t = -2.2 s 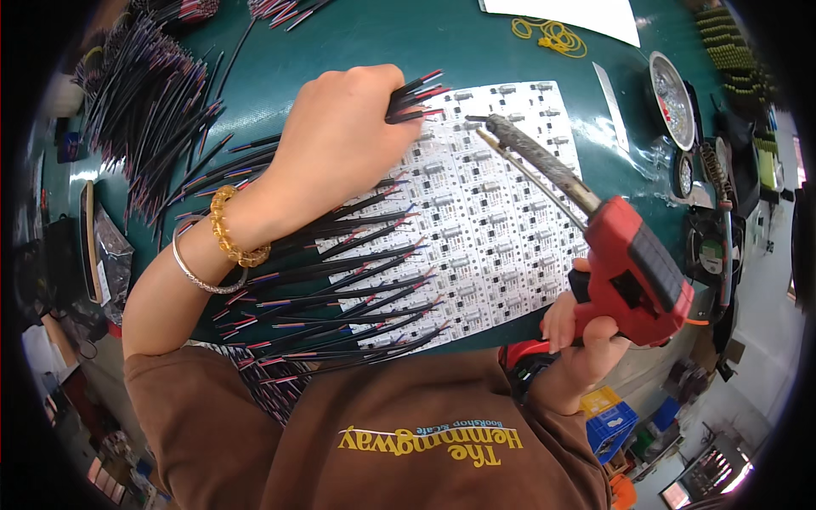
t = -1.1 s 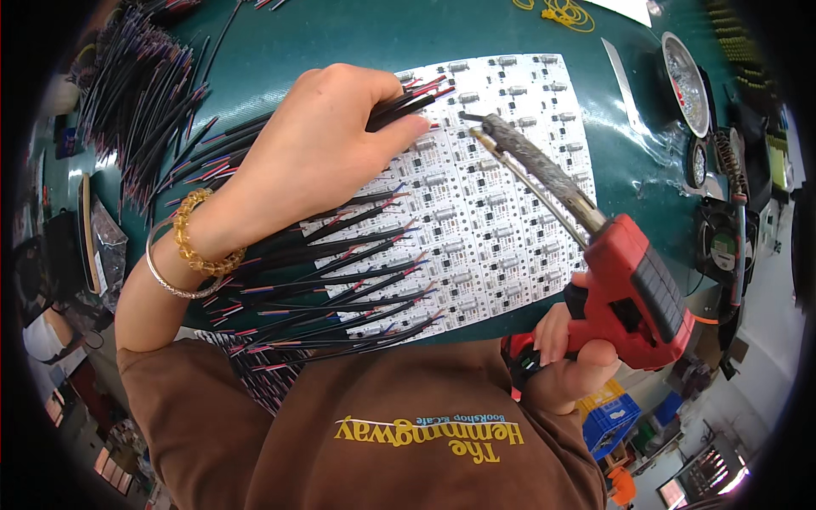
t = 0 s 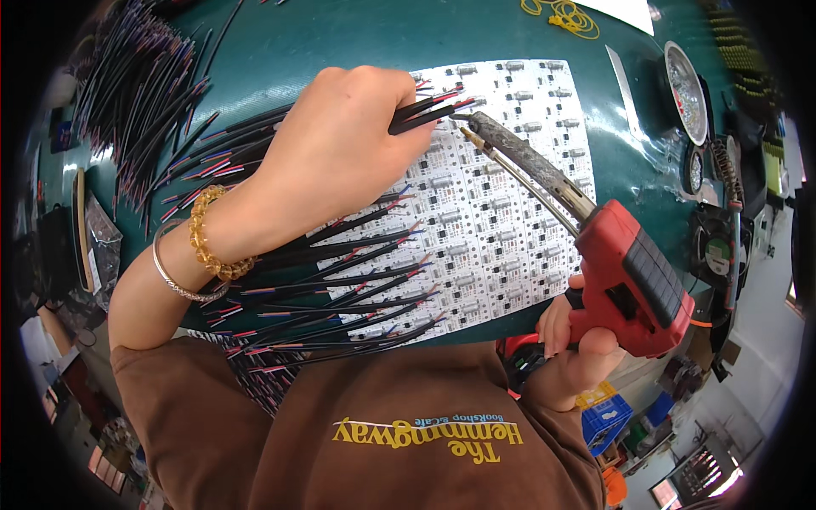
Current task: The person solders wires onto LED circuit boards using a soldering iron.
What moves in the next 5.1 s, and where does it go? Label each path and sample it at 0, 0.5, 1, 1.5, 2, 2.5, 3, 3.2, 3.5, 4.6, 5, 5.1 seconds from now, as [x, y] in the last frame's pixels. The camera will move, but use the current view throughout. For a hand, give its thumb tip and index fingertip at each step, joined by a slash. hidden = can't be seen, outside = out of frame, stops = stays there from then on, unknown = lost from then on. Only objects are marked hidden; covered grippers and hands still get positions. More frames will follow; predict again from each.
red soldering gun: [604, 235] [620, 244] [603, 224] [625, 275] [595, 295] [578, 300] [595, 287] [592, 282] [612, 297] [610, 308] [597, 320] [589, 323]
small bunch of black cables: [402, 119] [406, 118] [412, 123] [374, 119] [391, 141] [401, 151] [407, 157] [414, 157] [422, 156] [320, 108] [396, 201] [409, 206]
left hand: [429, 125]/[389, 122] [429, 123]/[387, 123] [424, 128]/[393, 124] [416, 131]/[386, 126] [424, 152]/[386, 157] [432, 160]/[396, 160] [432, 161]/[393, 161] [434, 159]/[396, 160] [434, 158]/[398, 157] [378, 115]/[396, 95] [434, 201]/[413, 196] [437, 200]/[415, 196]
right hand: [605, 343]/[575, 266] [599, 345]/[592, 268] [584, 333]/[586, 267] [608, 372]/[587, 281] [576, 384]/[559, 301] [553, 380]/[548, 315] [570, 378]/[565, 297] [570, 370]/[557, 303] [574, 390]/[569, 300] [579, 386]/[571, 308] [568, 400]/[558, 320] [569, 402]/[550, 322]

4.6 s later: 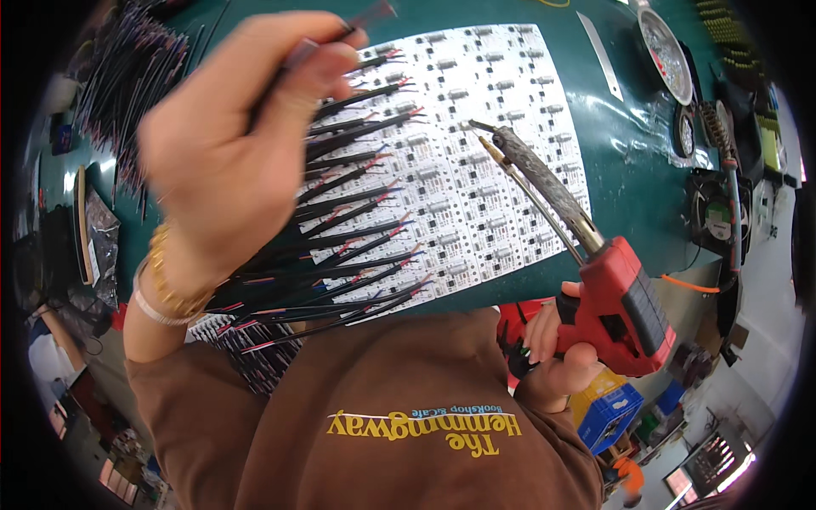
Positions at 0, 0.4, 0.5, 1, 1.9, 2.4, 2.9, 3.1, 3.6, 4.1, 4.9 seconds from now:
red soldering gun: [608, 269] [596, 286] [588, 289] [566, 301] [595, 285] [577, 274] [591, 272] [603, 282] [606, 316] [581, 319] [585, 313]
small bunch of black cables: [287, 70] [372, 166] [386, 170] [390, 168] [408, 172] [421, 177] [382, 170] [359, 157] [383, 190] [405, 200] [415, 201]
left hand: [340, 72]/[355, 53] [411, 164]/[389, 160] [414, 163]/[391, 160] [415, 162]/[391, 159] [407, 163]/[393, 162] [411, 181]/[403, 162] [402, 172]/[392, 158] [390, 151]/[390, 135] [416, 192]/[387, 196] [427, 196]/[399, 200] [420, 193]/[404, 192]
right hand: [582, 353]/[568, 276] [572, 372]/[555, 290] [573, 375]/[547, 293] [517, 365]/[534, 322] [562, 374]/[559, 289] [562, 359]/[544, 287] [558, 354]/[561, 284] [572, 366]/[565, 293] [569, 394]/[560, 312] [551, 387]/[541, 368] [542, 383]/[544, 359]

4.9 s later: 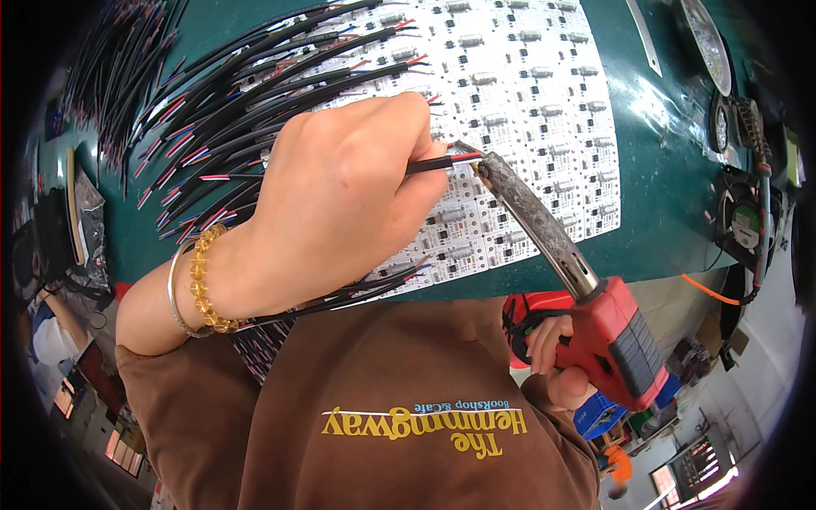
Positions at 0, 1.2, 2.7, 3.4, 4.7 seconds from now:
red soldering gun: [600, 310] [609, 303] [598, 333] [594, 337] [603, 335]
small bunch of black cables: [416, 167] [425, 182] [443, 194] [443, 186] hidden
left hand: [423, 157]/[402, 156] [431, 161]/[400, 165] [441, 195]/[409, 210] [436, 192]/[406, 207] [435, 188]/[408, 200]
right hand: [546, 383]/[551, 355] [575, 394]/[559, 328] [558, 413]/[556, 336] [574, 421]/[563, 331] [558, 412]/[561, 330]

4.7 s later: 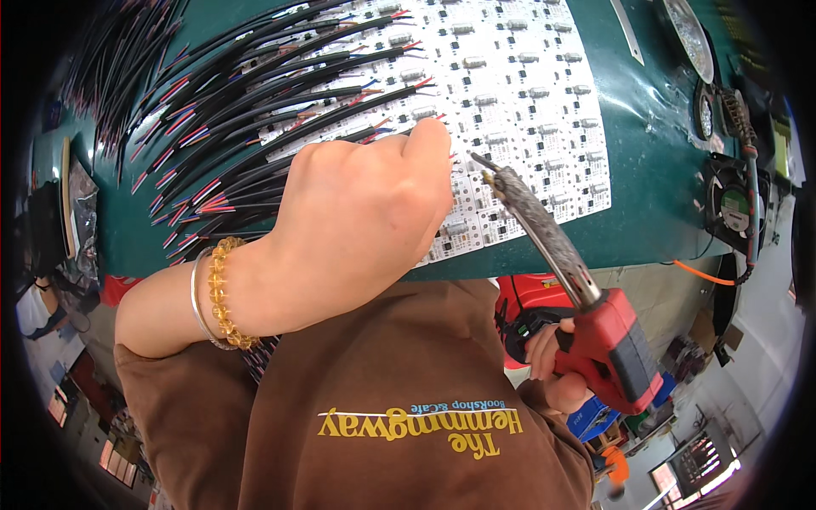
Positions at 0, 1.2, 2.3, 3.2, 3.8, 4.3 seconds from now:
red soldering gun: [600, 319] [615, 303] [619, 299] [622, 294] [629, 311] [602, 341]
pair of black cables: hidden hidden outside outside outside [411, 198]
left hand: [432, 169]/[406, 179] [428, 176]/[407, 170] outside outside outside [438, 206]/[402, 214]
right hand: [560, 398]/[558, 316] [588, 380]/[582, 292] [592, 370]/[583, 293] [596, 362]/[583, 289] [597, 378]/[586, 303] [585, 411]/[572, 326]

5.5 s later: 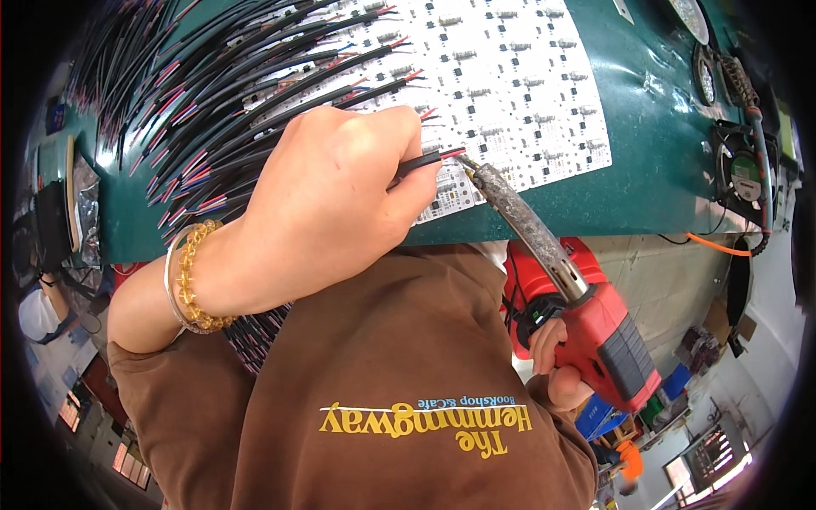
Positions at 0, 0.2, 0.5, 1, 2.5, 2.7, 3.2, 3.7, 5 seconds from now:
red soldering gun: [592, 314] [596, 317] [607, 303] [618, 309] [603, 346] [602, 338] [593, 332] [613, 340] [647, 209]
pair of black cables: [408, 166] [407, 165] [424, 167] [423, 164] [449, 203] [450, 198] [448, 192] [454, 192] hidden
left hand: [433, 163]/[384, 170] [431, 162]/[383, 169] [424, 166]/[387, 171] [416, 164]/[391, 166] [429, 201]/[406, 221] [433, 198]/[408, 214] [433, 193]/[405, 210] [437, 193]/[409, 210] [129, 75]/[116, 52]
right hand: [581, 377]/[559, 310] [552, 388]/[566, 384] [589, 400]/[585, 312] [568, 401]/[569, 306] [550, 400]/[564, 394] [557, 391]/[564, 391] [542, 393]/[556, 392] [560, 401]/[567, 401] [615, 302]/[607, 222]

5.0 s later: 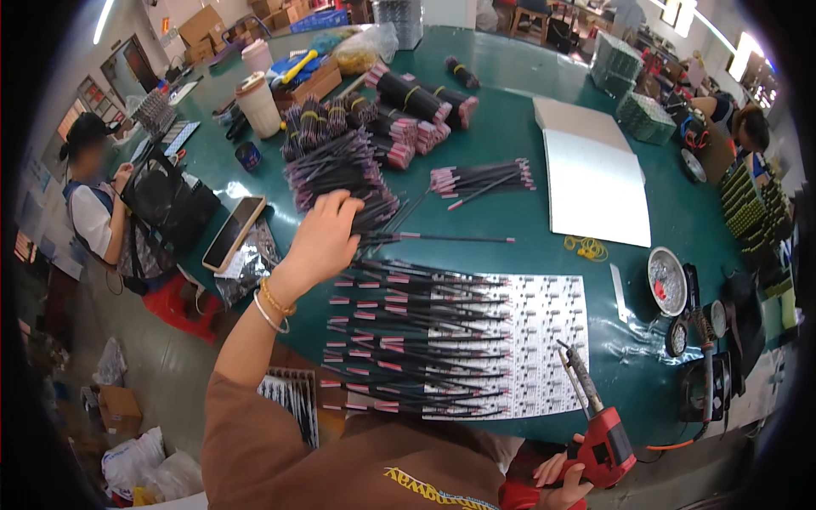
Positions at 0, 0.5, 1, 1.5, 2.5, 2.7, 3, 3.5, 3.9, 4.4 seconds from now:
red soldering gun: [602, 421] [602, 402] [603, 403] [606, 408] [632, 391] [655, 396] [620, 340] [595, 326] [589, 324] [597, 331]
thick bundle of black cables: [347, 204] [364, 206] [287, 176] [291, 225] [428, 187] [476, 219] [480, 247] [497, 254] [500, 265] [502, 268]
left hand: [355, 232]/[359, 208] [345, 217]/[349, 205] [312, 164]/[312, 196] [301, 198]/[312, 214] [448, 181]/[448, 198] [486, 230]/[471, 237] [502, 274]/[484, 279] [504, 275]/[482, 274] stops
right hand: [576, 465]/[580, 431] [571, 444]/[578, 415] [582, 445]/[581, 416] [586, 446]/[587, 418] [598, 434]/[603, 431] [606, 429]/[610, 421] [600, 395]/[602, 364] [595, 369]/[582, 353] [590, 370]/[574, 361] [595, 374]/[582, 361]

